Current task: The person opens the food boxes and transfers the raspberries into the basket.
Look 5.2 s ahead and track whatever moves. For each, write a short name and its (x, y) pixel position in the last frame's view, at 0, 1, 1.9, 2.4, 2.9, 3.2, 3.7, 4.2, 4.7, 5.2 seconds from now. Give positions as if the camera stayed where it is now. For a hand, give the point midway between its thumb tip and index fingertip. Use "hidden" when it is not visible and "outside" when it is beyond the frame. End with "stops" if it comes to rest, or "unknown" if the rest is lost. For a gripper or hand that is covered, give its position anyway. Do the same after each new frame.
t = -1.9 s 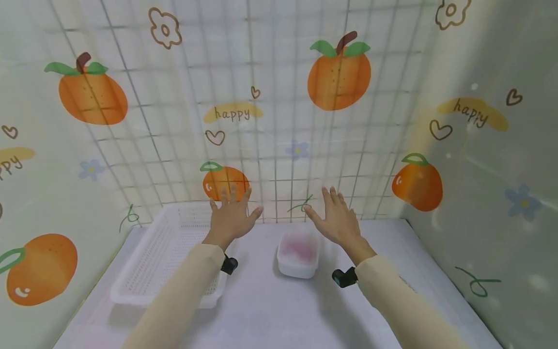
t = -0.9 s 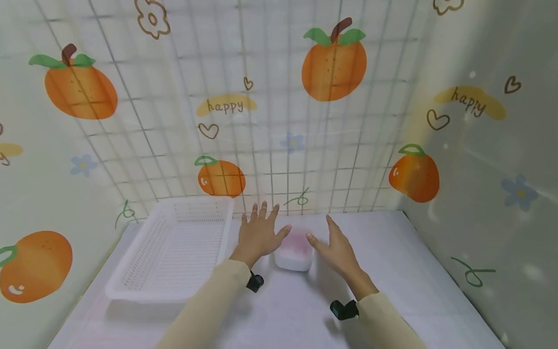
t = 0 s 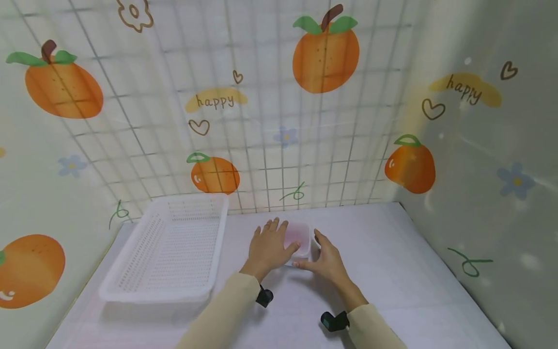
left hand: (309, 229) (318, 244) (323, 245) (324, 241) (323, 237) (324, 237) (324, 234) (323, 230) (310, 218) (289, 206)

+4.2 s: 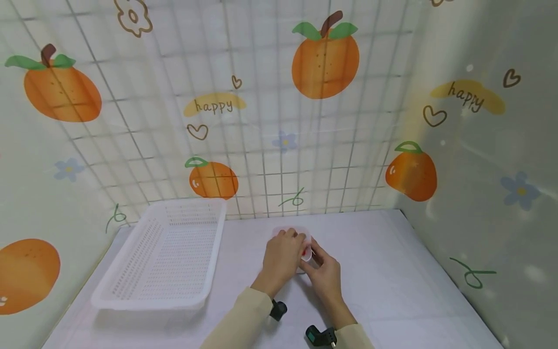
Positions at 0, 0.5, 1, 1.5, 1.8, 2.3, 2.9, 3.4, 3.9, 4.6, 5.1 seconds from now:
translucent plastic box lid: (290, 238) hidden hidden hidden hidden hidden (248, 251) stops
left hand: (322, 237) (309, 225) (287, 212) (272, 218) (268, 216) (267, 220) (271, 229) (283, 223) (303, 232) (310, 246) (309, 245)

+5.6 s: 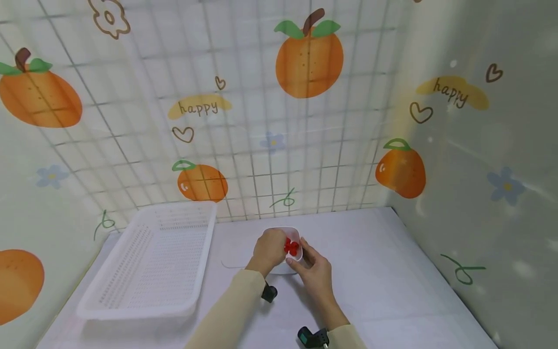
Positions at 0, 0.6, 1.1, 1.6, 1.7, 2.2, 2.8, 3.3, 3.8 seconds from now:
red raspberry: hidden hidden hidden (280, 234) (277, 232) (252, 218) (209, 210) (182, 218) (184, 222)
left hand: (301, 245) (301, 245) (303, 242) (294, 231) (292, 228) (269, 217) (229, 209) (204, 216) (205, 221)

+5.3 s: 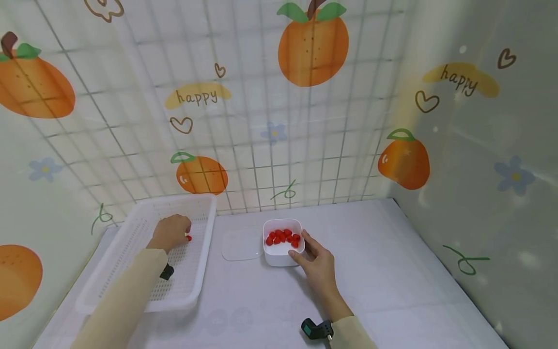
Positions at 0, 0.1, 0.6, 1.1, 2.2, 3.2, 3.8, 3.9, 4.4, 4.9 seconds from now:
left hand: (208, 233) (208, 231) (209, 216) (224, 203) (284, 213) (304, 230) (312, 235) stops

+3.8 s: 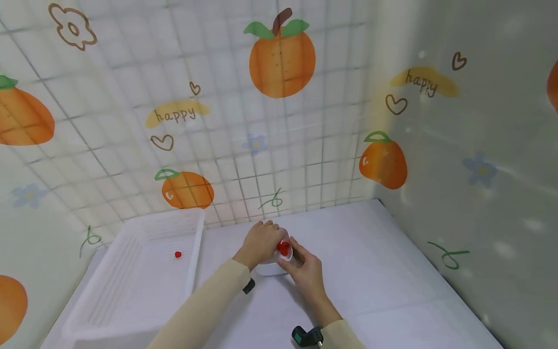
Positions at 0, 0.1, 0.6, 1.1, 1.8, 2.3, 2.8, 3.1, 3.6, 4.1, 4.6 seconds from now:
red raspberry: hidden hidden hidden hidden hidden hidden (256, 231) (243, 224) (209, 214) (184, 224) (176, 238)
left hand: (299, 240) (300, 243) (299, 246) (301, 244) (300, 243) (288, 236) (271, 226) (257, 219) (226, 210) (201, 221) (193, 234)

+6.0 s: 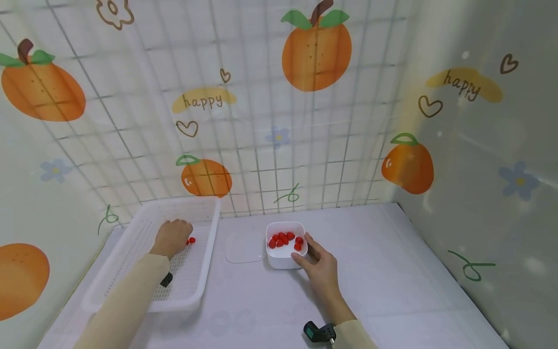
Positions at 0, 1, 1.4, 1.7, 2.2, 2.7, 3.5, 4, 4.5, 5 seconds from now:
left hand: (205, 234) (206, 228) (220, 214) (235, 206) (260, 207) (289, 219) (311, 237) (315, 241) stops

